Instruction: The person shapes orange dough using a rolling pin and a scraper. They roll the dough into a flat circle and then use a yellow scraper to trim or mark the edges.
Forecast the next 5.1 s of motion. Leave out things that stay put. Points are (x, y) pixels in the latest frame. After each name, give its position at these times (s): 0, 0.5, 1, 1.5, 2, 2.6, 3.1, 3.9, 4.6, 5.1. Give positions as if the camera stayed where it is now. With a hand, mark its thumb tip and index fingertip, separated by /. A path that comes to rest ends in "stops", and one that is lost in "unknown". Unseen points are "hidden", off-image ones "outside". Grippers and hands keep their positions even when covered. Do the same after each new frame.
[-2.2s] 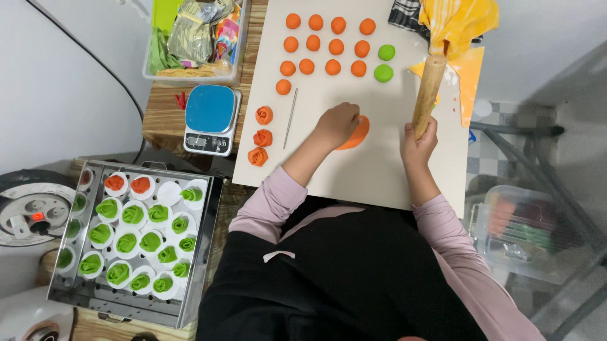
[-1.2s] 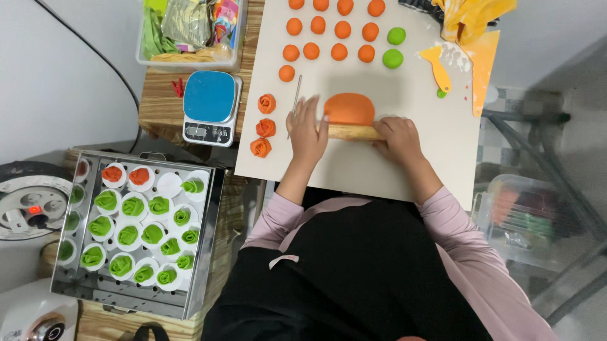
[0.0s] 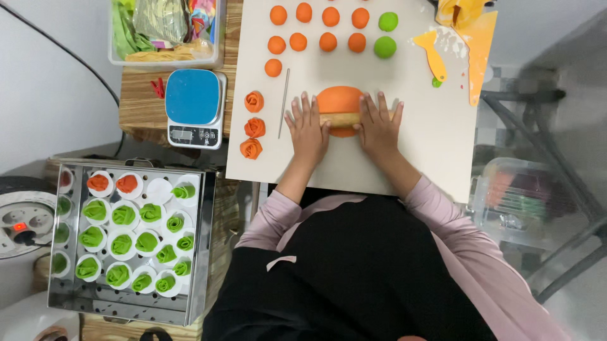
wooden rolling pin: (345, 120) (348, 92) (346, 85) (343, 102) (372, 97) (387, 94) (389, 95) (353, 121) (357, 137) (349, 108)
left hand: (329, 121)/(314, 99) (331, 68)/(312, 45) (334, 49)/(308, 26) (335, 91)/(315, 70) (335, 128)/(315, 101) (339, 131)/(321, 106) (349, 143)/(338, 115) (329, 122)/(308, 95) (335, 155)/(323, 131) (325, 90)/(306, 67)
right hand: (354, 123)/(362, 99) (360, 70)/(366, 42) (359, 56)/(372, 22) (351, 91)/(364, 66) (384, 113)/(389, 96) (394, 110)/(403, 95) (397, 112)/(404, 97) (359, 129)/(354, 110) (357, 159)/(356, 136) (351, 94)/(348, 75)

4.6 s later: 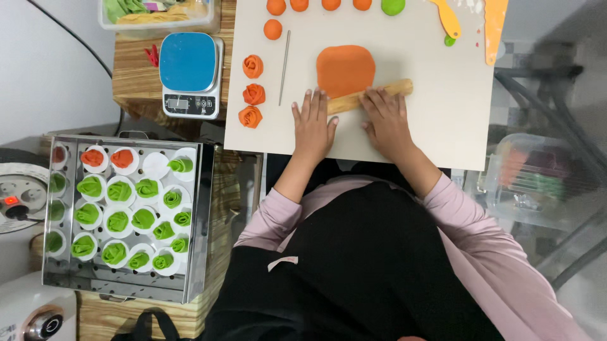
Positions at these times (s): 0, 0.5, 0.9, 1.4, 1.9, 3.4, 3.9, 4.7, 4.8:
wooden rolling pin: (361, 99) (353, 66) (354, 73) (414, 55) (407, 58) (404, 62) (358, 91) (358, 66) (359, 63)
flat orange dough disc: (345, 73) (344, 75) (342, 73) (346, 76) (349, 75) (348, 89) (341, 86) stops
left hand: (338, 120)/(325, 94) (327, 48)/(305, 21) (332, 65)/(316, 48) (330, 57)/(321, 57) (325, 59)/(327, 52) (340, 97)/(326, 75) (327, 108)/(300, 78) (335, 58)/(312, 38) (333, 51)/(312, 32)
right hand: (361, 123)/(360, 97) (354, 48)/(351, 28) (354, 86)/(353, 61) (415, 71)/(433, 58) (409, 71)/(427, 59) (405, 74)/(423, 61) (358, 101)/(362, 81) (356, 49)/(358, 25) (357, 44)/(359, 17)

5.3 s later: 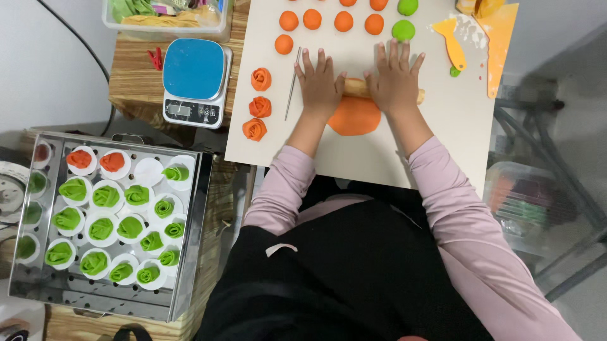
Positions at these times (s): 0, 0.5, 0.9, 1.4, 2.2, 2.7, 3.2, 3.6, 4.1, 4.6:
wooden rolling pin: (371, 90) (365, 125) (370, 99) (374, 79) (373, 68) (372, 60) stops
small yellow scraper with handle: (451, 43) (451, 43) (451, 43) (451, 43) (455, 53) (454, 52) (476, 60) (432, 98) (412, 103) (372, 109)
left hand: (344, 72)/(329, 58) (342, 147)/(323, 119) (352, 99)/(330, 68) (357, 57)/(336, 26) (361, 85)/(353, 53) (351, 120)/(329, 94) (350, 126)/(328, 98) (347, 125)/(326, 99) (341, 123)/(319, 100) (337, 124)/(317, 100)
right hand: (367, 71)/(380, 45) (354, 154)/(373, 119) (363, 92)/(382, 65) (368, 58)/(393, 21) (456, 78)/(473, 65) (460, 78)/(474, 73) (497, 84)/(501, 79) (461, 92)/(482, 81) (410, 106)/(414, 95) (365, 111)/(372, 101)

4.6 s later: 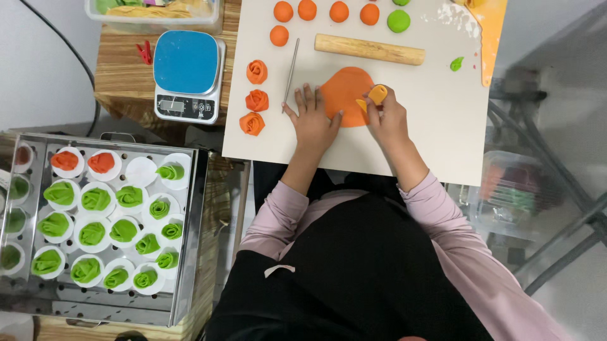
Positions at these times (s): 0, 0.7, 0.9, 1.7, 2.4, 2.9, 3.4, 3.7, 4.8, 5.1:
small yellow scraper with handle: (372, 99) (370, 95) (371, 98) (399, 119) outside (437, 14) (374, 80) (372, 81) (365, 68) (353, 69)
right hand: (369, 98)/(375, 88) (362, 97)/(369, 94) (362, 100)/(367, 99) (393, 119)/(396, 119) (491, 4)/(494, 10) (435, 21)/(431, 23) (374, 80)/(371, 76) (372, 80)/(370, 81) (360, 67)/(369, 51) (351, 70)/(356, 57)

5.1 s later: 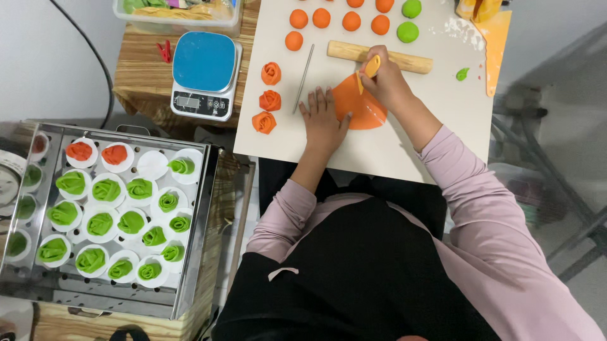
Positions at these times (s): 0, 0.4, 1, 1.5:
small yellow scraper with handle: (367, 72) (365, 74) (361, 63) (353, 43)
right hand: (364, 74)/(369, 61) (362, 73)/(367, 64) (358, 63)/(358, 56) (348, 44)/(348, 35)

